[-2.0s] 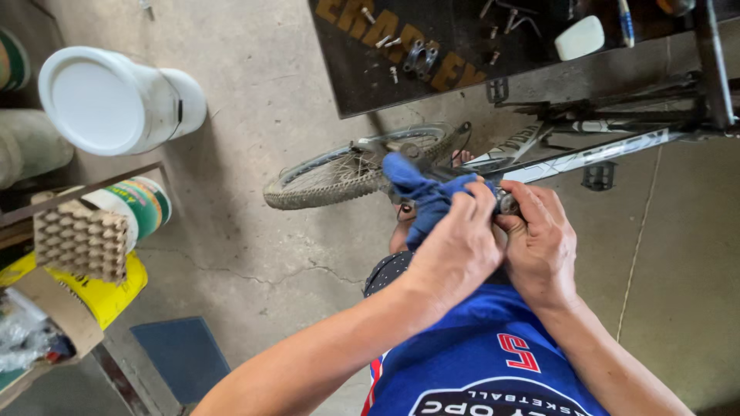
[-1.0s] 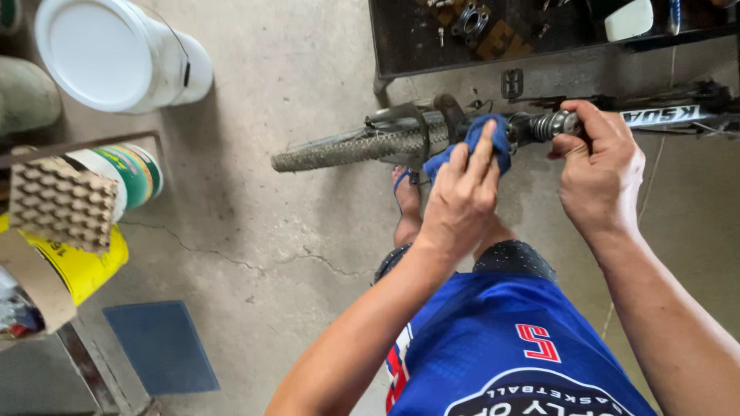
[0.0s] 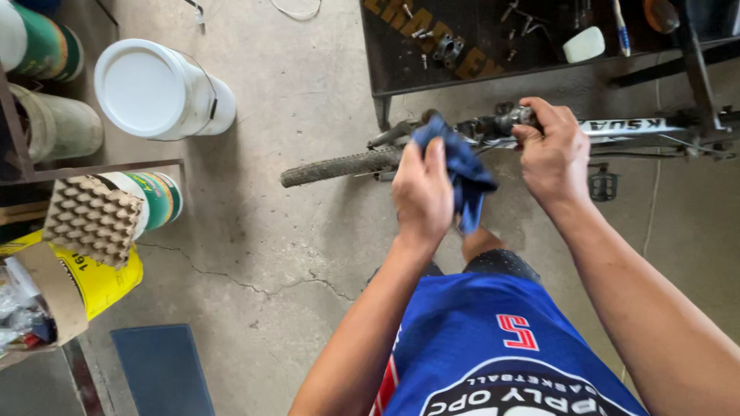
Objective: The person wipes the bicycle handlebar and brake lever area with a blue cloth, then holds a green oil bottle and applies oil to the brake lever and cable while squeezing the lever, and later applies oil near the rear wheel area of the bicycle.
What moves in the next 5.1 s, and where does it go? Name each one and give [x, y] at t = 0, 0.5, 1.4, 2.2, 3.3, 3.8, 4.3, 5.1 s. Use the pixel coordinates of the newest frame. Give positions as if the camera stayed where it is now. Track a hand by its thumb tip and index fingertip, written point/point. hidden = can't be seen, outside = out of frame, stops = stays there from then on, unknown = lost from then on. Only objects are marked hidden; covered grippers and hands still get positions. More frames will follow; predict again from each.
blue cloth: [460, 168] [486, 139] [468, 122] [469, 127] [462, 147] [419, 160] [453, 139] [484, 149]
black and white KSDA bicycle: [607, 126] [618, 121] [615, 131] [627, 129] [619, 136] [616, 141] [619, 133] [618, 125]
left hand: [450, 152]/[447, 149] [481, 120]/[465, 139] [455, 145]/[458, 128] [459, 150]/[464, 132] [434, 103]/[440, 107] [432, 140]/[440, 152] [444, 108]/[448, 126] [466, 181]/[476, 165]
right hand: [522, 129]/[525, 104] [516, 123]/[521, 99] [521, 123]/[513, 97] [527, 125]/[514, 103] [521, 133]/[510, 110] [509, 139]/[506, 117] [510, 120]/[508, 104] [508, 110]/[507, 95]

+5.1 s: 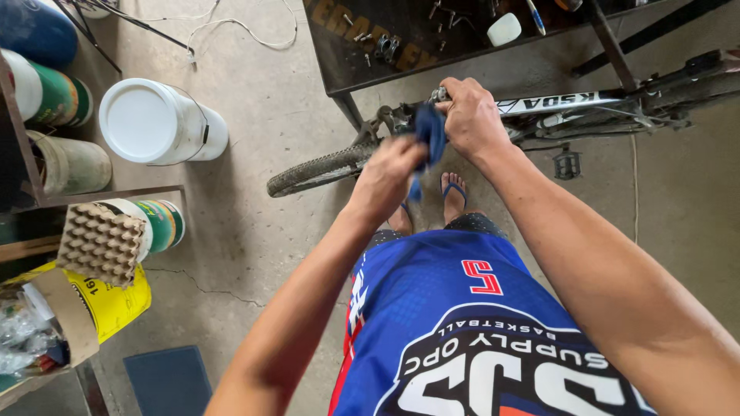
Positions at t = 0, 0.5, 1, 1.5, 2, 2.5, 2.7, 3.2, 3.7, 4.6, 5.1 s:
blue cloth: [428, 136] [420, 116] [420, 110] [398, 89] [399, 170] [423, 157] [451, 197] [417, 137] [408, 141] [434, 146] [433, 141]
black and white KSDA bicycle: [543, 103] [549, 103] [544, 103] [541, 98] [549, 86] [546, 93] [533, 103] [531, 112] [544, 101] [553, 95] [562, 82]
left hand: [415, 167]/[422, 151] [418, 147]/[431, 123] [404, 122]/[405, 95] [374, 85]/[393, 81] [397, 147]/[373, 130] [409, 127]/[407, 120] [412, 149]/[400, 132] [416, 166]/[410, 148] [425, 164]/[401, 147] [401, 142]/[393, 150] [388, 132]/[380, 141]
right hand: [447, 100]/[445, 87] [450, 98]/[451, 85] [463, 102]/[451, 87] [459, 101]/[454, 86] [445, 98]/[447, 79] [419, 161]/[419, 159] [471, 185]/[463, 182] [432, 176]/[422, 141] [431, 144]/[421, 137] [437, 165]/[434, 153] [423, 187]/[430, 156]

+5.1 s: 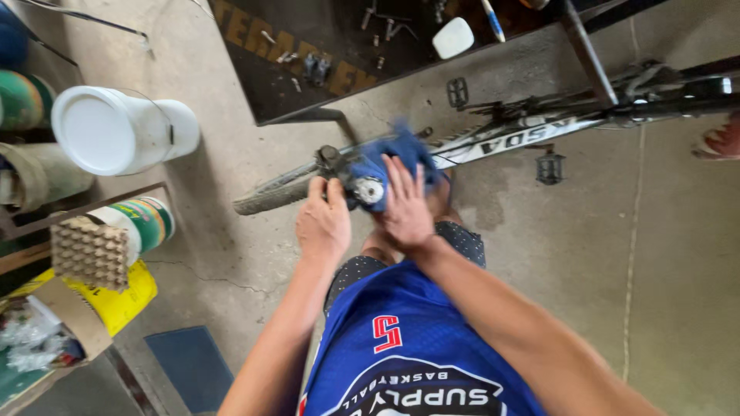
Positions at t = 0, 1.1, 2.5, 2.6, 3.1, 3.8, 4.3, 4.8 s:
blue cloth: [399, 162] [403, 192] [402, 181] [321, 169] [226, 58] hidden hidden hidden
black and white KSDA bicycle: [515, 140] [516, 141] [488, 101] stops
black brake lever with cable: [361, 198] [361, 198] [361, 198] [361, 198] [361, 198] [361, 198] [355, 198] [373, 314]
left hand: [334, 182]/[330, 186] [326, 173]/[327, 178] [299, 98]/[289, 83] [300, 136]/[280, 84] [171, 18]/[183, 12] [306, 188]/[313, 193] [301, 291]/[303, 290] [368, 269]/[363, 243]
right hand: [391, 212]/[396, 179] [378, 192]/[363, 157] [497, 109]/[488, 74] [451, 62]/[408, 40] [386, 172]/[366, 153] [412, 197]/[416, 196] [344, 187]/[348, 168] [362, 196]/[361, 199]

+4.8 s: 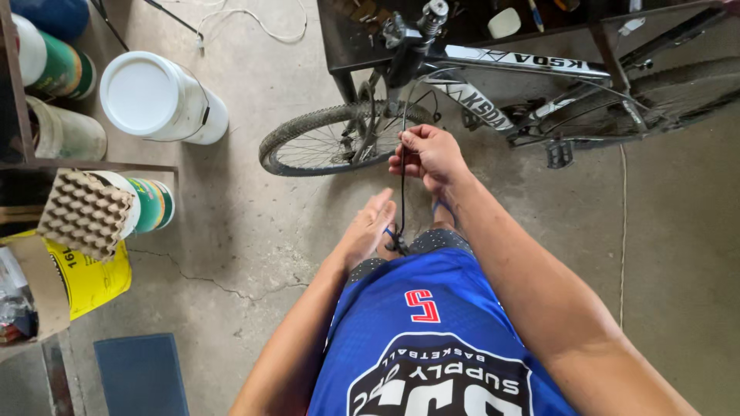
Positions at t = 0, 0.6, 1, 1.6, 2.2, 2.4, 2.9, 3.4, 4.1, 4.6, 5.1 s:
black brake lever with cable: [398, 242] [515, 243] outside outside outside outside outside outside outside outside outside
left hand: [393, 211]/[387, 194] [395, 188]/[403, 203] [469, 217]/[491, 236] [476, 196]/[477, 237] [482, 206]/[469, 246] [481, 198]/[486, 240] [472, 183]/[476, 230] [485, 191]/[482, 233] [488, 185]/[487, 229] [487, 188]/[479, 232] [481, 193]/[485, 239]
right hand: [403, 132]/[400, 137] [455, 234]/[444, 232] [509, 237]/[508, 229] [510, 241]/[533, 241] [512, 255]/[529, 250] [517, 248]/[529, 243] [502, 237]/[523, 246] [514, 240]/[532, 246] [517, 237]/[535, 243] [520, 241]/[536, 238] [514, 244]/[529, 236]

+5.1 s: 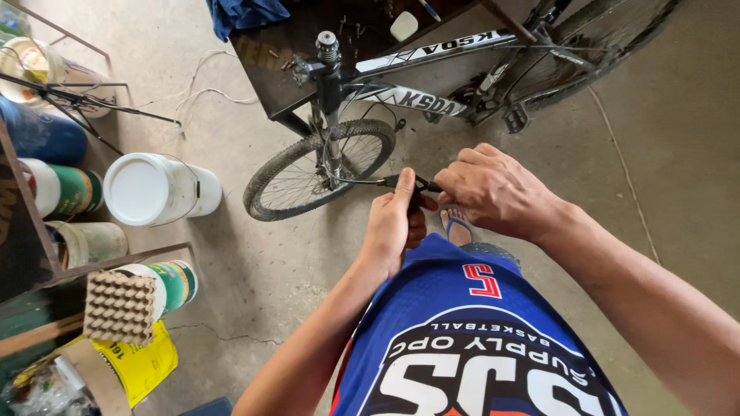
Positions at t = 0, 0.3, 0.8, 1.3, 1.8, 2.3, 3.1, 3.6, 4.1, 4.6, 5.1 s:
black brake lever with cable: [414, 186] [417, 183] [418, 184] [423, 177] [420, 171] [415, 168] [429, 173] [443, 185] [435, 170] [430, 153] [432, 156]
green oil bottle with red nozzle: hidden hidden hidden hidden hidden hidden outside outside [471, 99] [446, 91] [429, 86]
left hand: [406, 171]/[426, 208] [412, 170]/[426, 208] [413, 171]/[417, 210] [415, 161]/[416, 200] [409, 157]/[417, 196] [401, 153]/[412, 192] [432, 171]/[447, 193] [448, 183]/[457, 204] [440, 167]/[442, 179] [435, 146]/[438, 158] [439, 150]/[441, 164]
right hand: [445, 202]/[454, 191] [445, 197]/[458, 191] [444, 198]/[457, 194] [445, 195]/[459, 186] [442, 191]/[455, 187] [432, 185]/[447, 188] outside outside [489, 103]/[488, 93] [451, 97]/[462, 86] [430, 92]/[442, 80]

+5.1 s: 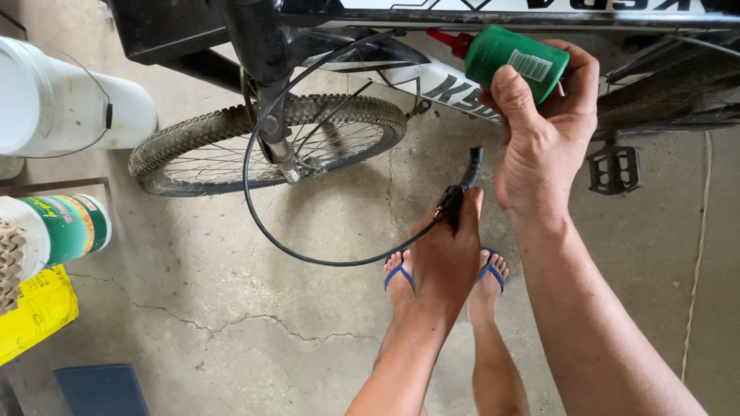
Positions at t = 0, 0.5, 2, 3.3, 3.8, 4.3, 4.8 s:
black brake lever with cable: [458, 194] [459, 196] [459, 201] [460, 204] [462, 200] [457, 183] [450, 160]
green oil bottle with red nozzle: [512, 64] [500, 58] [534, 62] [542, 64] stops
left hand: [474, 191]/[468, 210] [474, 195]/[467, 212] [477, 197]/[469, 218] [476, 200]/[470, 222] [478, 198]/[474, 223] [474, 178]/[469, 199] [469, 154]/[464, 175]
right hand: [506, 76]/[539, 54] [481, 79]/[532, 47] [520, 75]/[564, 54] [526, 78]/[569, 58] [521, 80]/[566, 55] [525, 79]/[577, 49] [518, 81]/[562, 56]

